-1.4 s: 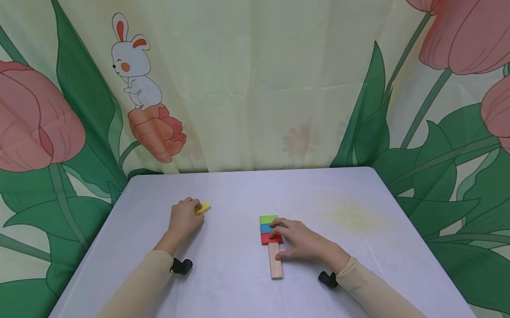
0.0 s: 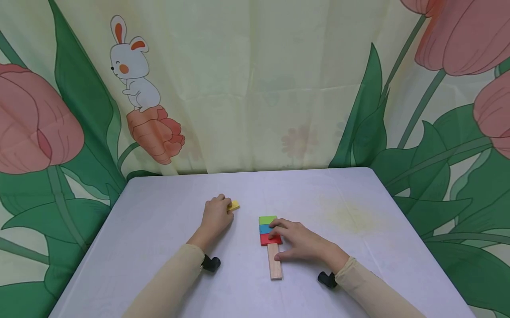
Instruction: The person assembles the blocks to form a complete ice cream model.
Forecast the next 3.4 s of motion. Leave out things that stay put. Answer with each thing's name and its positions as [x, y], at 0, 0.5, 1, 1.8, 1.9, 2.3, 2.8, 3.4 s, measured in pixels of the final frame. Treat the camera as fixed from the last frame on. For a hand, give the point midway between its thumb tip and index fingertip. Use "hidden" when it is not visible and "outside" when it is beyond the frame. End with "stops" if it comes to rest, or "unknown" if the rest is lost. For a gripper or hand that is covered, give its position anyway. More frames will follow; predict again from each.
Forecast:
yellow wooden block: [233, 207] [246, 206] [259, 207] [269, 208] stops
left hand: [232, 211] [245, 211] [258, 209] [266, 211] [266, 211] [261, 205] [257, 208] [258, 212]

